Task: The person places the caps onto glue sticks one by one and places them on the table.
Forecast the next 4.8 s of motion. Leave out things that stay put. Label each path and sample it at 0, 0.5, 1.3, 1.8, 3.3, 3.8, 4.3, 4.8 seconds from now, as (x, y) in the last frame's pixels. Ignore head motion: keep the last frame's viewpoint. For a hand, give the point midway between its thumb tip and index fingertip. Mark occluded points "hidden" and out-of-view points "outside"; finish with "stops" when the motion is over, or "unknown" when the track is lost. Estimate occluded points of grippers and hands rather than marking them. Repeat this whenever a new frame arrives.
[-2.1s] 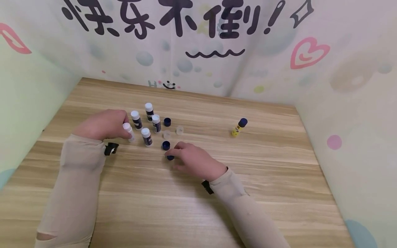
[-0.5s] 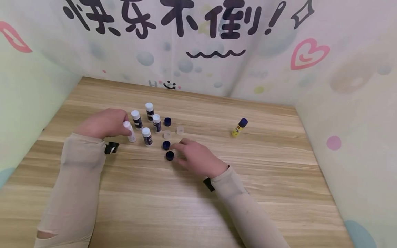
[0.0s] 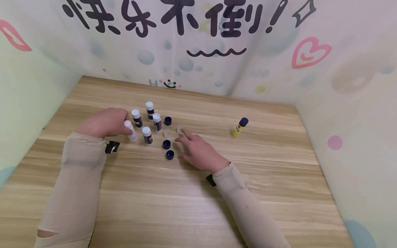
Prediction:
white glue stick: (130, 131) (131, 131) (131, 131) (130, 131) (141, 100) (162, 113) (174, 123) (174, 123)
clear plastic cap: (181, 130) (183, 132) (184, 137) (190, 140) (200, 126) (200, 116) (194, 119) (190, 122)
left hand: (128, 132) (128, 132) (128, 131) (127, 131) (142, 99) (167, 115) (179, 125) (181, 126)
right hand: (178, 147) (180, 145) (183, 141) (188, 142) (198, 122) (202, 117) (198, 121) (193, 125)

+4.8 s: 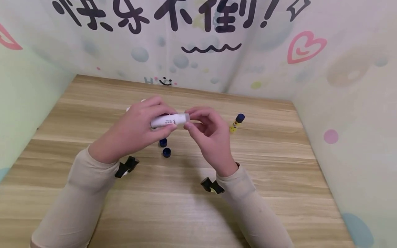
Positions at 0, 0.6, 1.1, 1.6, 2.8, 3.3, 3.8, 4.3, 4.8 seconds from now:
white glue stick: (169, 121) (169, 118) (172, 120) (179, 122) (267, 116) (254, 123) (253, 125) stops
clear plastic cap: (184, 118) (186, 120) (189, 121) (193, 123) (267, 110) (256, 116) (253, 118) (252, 119) hidden
left hand: (176, 123) (178, 124) (180, 126) (185, 125) stops
right hand: (188, 121) (188, 123) (190, 123) (186, 119) (263, 107) (252, 114) (251, 117) (249, 114) (239, 115)

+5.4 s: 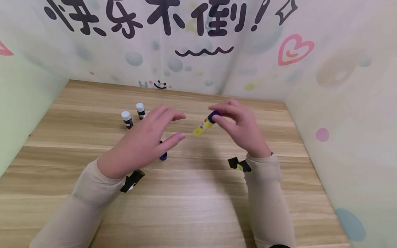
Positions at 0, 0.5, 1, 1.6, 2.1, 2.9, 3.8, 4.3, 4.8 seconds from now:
yellow glue stick: (204, 125) (184, 131) (175, 132) (177, 132) (171, 126) (155, 114) (139, 104) (142, 107) (143, 108)
dark blue cap: (213, 116) (195, 126) (260, 102) (204, 130) (200, 129) (182, 142) (180, 148) stops
clear plastic cap: (160, 135) (160, 135) (160, 135) (160, 135) (160, 135) (160, 135) (160, 135) (160, 135) (170, 129)
left hand: (186, 128) (190, 136) (184, 139) (185, 122) (182, 118) (166, 105) (149, 93) (150, 96) (150, 98)
right hand: (211, 114) (188, 126) (254, 95) (184, 129) (181, 131) (176, 140) (175, 146) (166, 141) (154, 138)

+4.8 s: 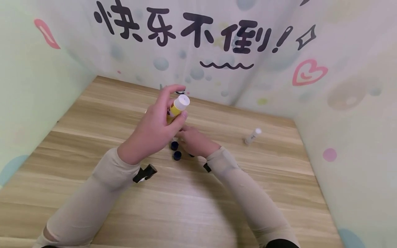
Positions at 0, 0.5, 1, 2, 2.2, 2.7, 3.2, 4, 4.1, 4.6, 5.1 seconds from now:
yellow glue stick: (177, 110) (183, 113) (205, 117) (216, 127) (214, 127) (212, 126) (212, 128) (244, 117) (248, 115) (248, 130) (245, 131)
clear plastic cap: (188, 131) (202, 125) (222, 117) (218, 118) (215, 120) (211, 121) (210, 123) (245, 113) (252, 110) (251, 123) (249, 125)
left hand: (186, 102) (190, 105) (197, 111) (206, 118) (206, 119) (209, 121) (210, 126) (197, 108) (190, 104) (150, 99) (149, 101)
right hand: (174, 138) (180, 134) (220, 115) (218, 120) (215, 122) (212, 125) (211, 127) (238, 109) (244, 109) (246, 121) (245, 124)

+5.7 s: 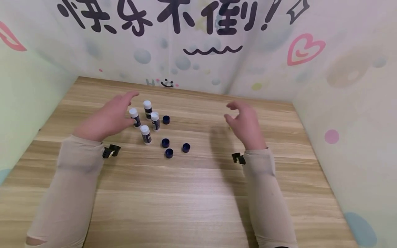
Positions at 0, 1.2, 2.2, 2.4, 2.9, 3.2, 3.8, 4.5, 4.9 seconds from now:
dark blue cap: (186, 147) (188, 146) (195, 114) (194, 114) (193, 115) (192, 115) (191, 120) (196, 120) (191, 115)
dark blue glue stick: (135, 118) (131, 112) (172, 119) (170, 117) (170, 117) (169, 117) (171, 122) (179, 123) (185, 123)
left hand: (135, 106) (132, 105) (173, 118) (173, 117) (173, 117) (174, 117) (178, 122) (183, 124) (188, 127)
right hand: (224, 112) (185, 148) (195, 113) (194, 113) (194, 114) (192, 116) (192, 120) (197, 117) (192, 115)

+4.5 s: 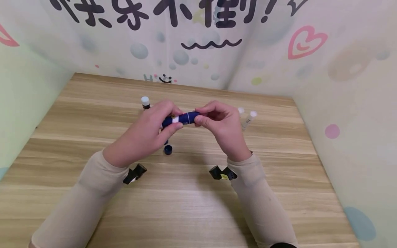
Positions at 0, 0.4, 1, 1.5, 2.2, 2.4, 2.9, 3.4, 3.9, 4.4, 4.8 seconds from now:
dark blue cap: (194, 117) (188, 112) (188, 112) (202, 112) (232, 119) (237, 121) (242, 121) stops
dark blue glue stick: (176, 121) (181, 121) (182, 128) (196, 124) (230, 128) (232, 128) (237, 129) stops
dark blue glue stick: (145, 129) (145, 129) (145, 129) (145, 129) (145, 129) (145, 129) (147, 132) (146, 134) (150, 122) (157, 117) (160, 116)
dark blue cap: (168, 149) (168, 149) (168, 149) (168, 149) (168, 149) (168, 149) (168, 149) (168, 149) (168, 149) (168, 150) (177, 157)
left hand: (181, 121) (186, 124) (187, 124) (187, 115) (147, 125) (145, 129) (146, 133) (145, 135) (148, 123) (156, 118) (159, 116)
right hand: (195, 114) (190, 111) (186, 114) (194, 111) (227, 120) (232, 123) (237, 125) (237, 121) (187, 137) (166, 160) (175, 160)

